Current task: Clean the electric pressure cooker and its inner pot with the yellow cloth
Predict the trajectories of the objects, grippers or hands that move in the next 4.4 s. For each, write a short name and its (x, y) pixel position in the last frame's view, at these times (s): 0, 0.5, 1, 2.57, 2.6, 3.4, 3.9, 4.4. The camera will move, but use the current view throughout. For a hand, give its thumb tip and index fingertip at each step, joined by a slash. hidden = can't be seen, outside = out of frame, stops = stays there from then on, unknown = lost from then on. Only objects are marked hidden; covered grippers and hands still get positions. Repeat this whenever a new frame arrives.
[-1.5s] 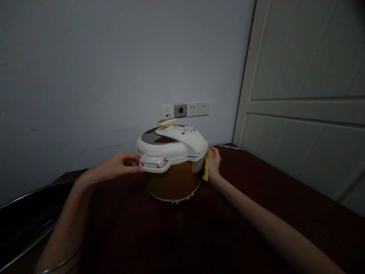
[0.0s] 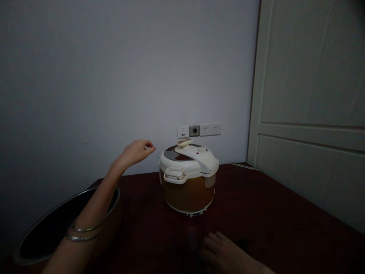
left hand: (157, 148)/(154, 150) (165, 134)/(162, 138) (176, 146)/(175, 154) (170, 151)/(170, 160) (170, 151)/(170, 160) (166, 165)/(166, 183) (171, 167)/(178, 184) (173, 168)/(180, 180)
right hand: (207, 264)/(203, 257) (224, 173)/(223, 171) (217, 166)/(219, 167) (216, 162)/(216, 166) (216, 161)/(216, 166) (217, 156)/(217, 168) (193, 140)/(195, 146) (185, 144)/(187, 151)

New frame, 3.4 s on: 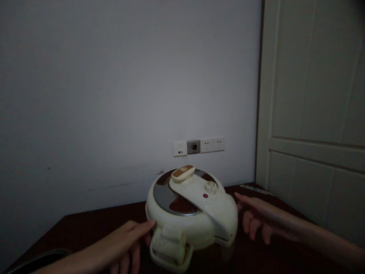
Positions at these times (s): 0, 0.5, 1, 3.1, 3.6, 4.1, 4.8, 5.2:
white and olive electric pressure cooker: (192, 221) (192, 221) (193, 223) (196, 230) (193, 239) stops
yellow cloth with dark backing: hidden hidden hidden hidden hidden outside outside (163, 272)
left hand: (156, 219)/(156, 252) (163, 224)/(176, 259) (168, 225)/(179, 253) unknown
right hand: (233, 194)/(234, 213) (193, 160)/(196, 168) (184, 166)/(186, 176) (162, 169)/(163, 176) (204, 161)/(203, 163) outside outside outside

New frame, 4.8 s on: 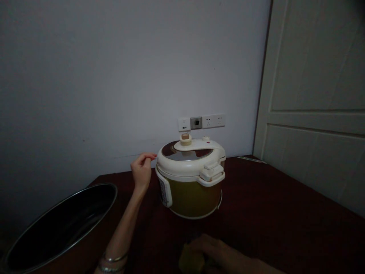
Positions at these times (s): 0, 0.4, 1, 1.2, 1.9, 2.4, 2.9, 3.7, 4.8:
yellow cloth with dark backing: (194, 258) (171, 187) (168, 189) (180, 220) (193, 221) (196, 198) (205, 199) (212, 193) (178, 182)
left hand: (150, 159)/(155, 159) (155, 164)/(165, 158) stops
right hand: (208, 269)/(186, 251) (174, 208)/(165, 202) (170, 208)/(160, 201) (187, 236)/(177, 230) (204, 236)/(193, 229) (206, 215)/(196, 213) (215, 214)/(206, 210) (219, 206)/(211, 203) (178, 201)/(173, 198)

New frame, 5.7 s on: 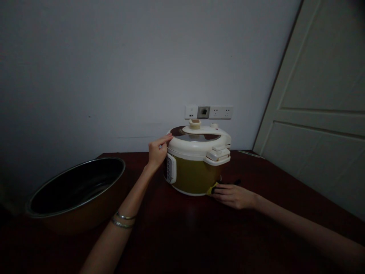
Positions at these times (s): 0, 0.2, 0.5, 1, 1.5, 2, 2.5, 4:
yellow cloth with dark backing: (216, 189) (199, 194) (188, 191) (237, 171) (222, 173) (220, 178) (194, 174) (202, 176)
left hand: (164, 144)/(174, 137) (164, 144)/(173, 137) (165, 143)/(172, 136) (165, 143)/(172, 136) (166, 144)/(173, 136) (165, 144)/(172, 137) (153, 142)/(155, 137) (183, 153)/(194, 151)
right hand: (220, 202)/(211, 203) (200, 211)/(201, 210) (192, 207)/(190, 205) (235, 163)/(234, 160) (223, 159)/(218, 159) (225, 163)/(221, 159) (199, 191)/(188, 184) (204, 201)/(193, 202)

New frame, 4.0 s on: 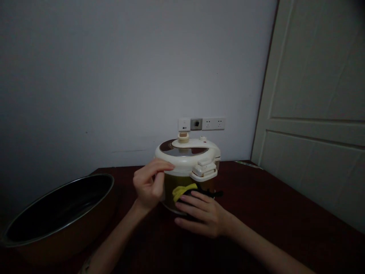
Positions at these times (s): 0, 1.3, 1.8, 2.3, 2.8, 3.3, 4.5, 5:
yellow cloth with dark backing: (187, 193) (194, 165) (193, 165) (196, 169) (190, 173) (189, 172) (226, 161) (231, 165)
left hand: (163, 171)/(173, 169) (203, 173)/(210, 163) (202, 173)/(210, 161) (200, 170)/(214, 164) (190, 173)/(205, 167) (190, 175)/(202, 167) (193, 168)/(197, 161) (201, 177)/(204, 168)
right hand: (188, 223)/(175, 224) (238, 137)/(239, 127) (218, 144)/(211, 146) (219, 145)/(210, 145) (219, 145)/(210, 145) (219, 145)/(212, 144) (225, 165)/(215, 159) (221, 167)/(214, 166)

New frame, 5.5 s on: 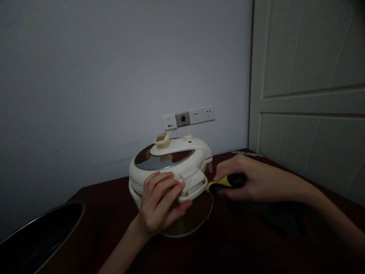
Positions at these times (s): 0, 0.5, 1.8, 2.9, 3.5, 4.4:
yellow cloth with dark backing: (227, 184) (211, 191) (206, 205) (210, 198) (199, 208) (207, 202)
left hand: (186, 199)/(185, 186) (176, 203)/(185, 187) (183, 201)/(184, 186) stops
right hand: (215, 193)/(213, 193) (199, 195)/(204, 195) (208, 206)/(194, 194) (206, 200)/(198, 192) (200, 208)/(192, 200) (209, 205)/(195, 196)

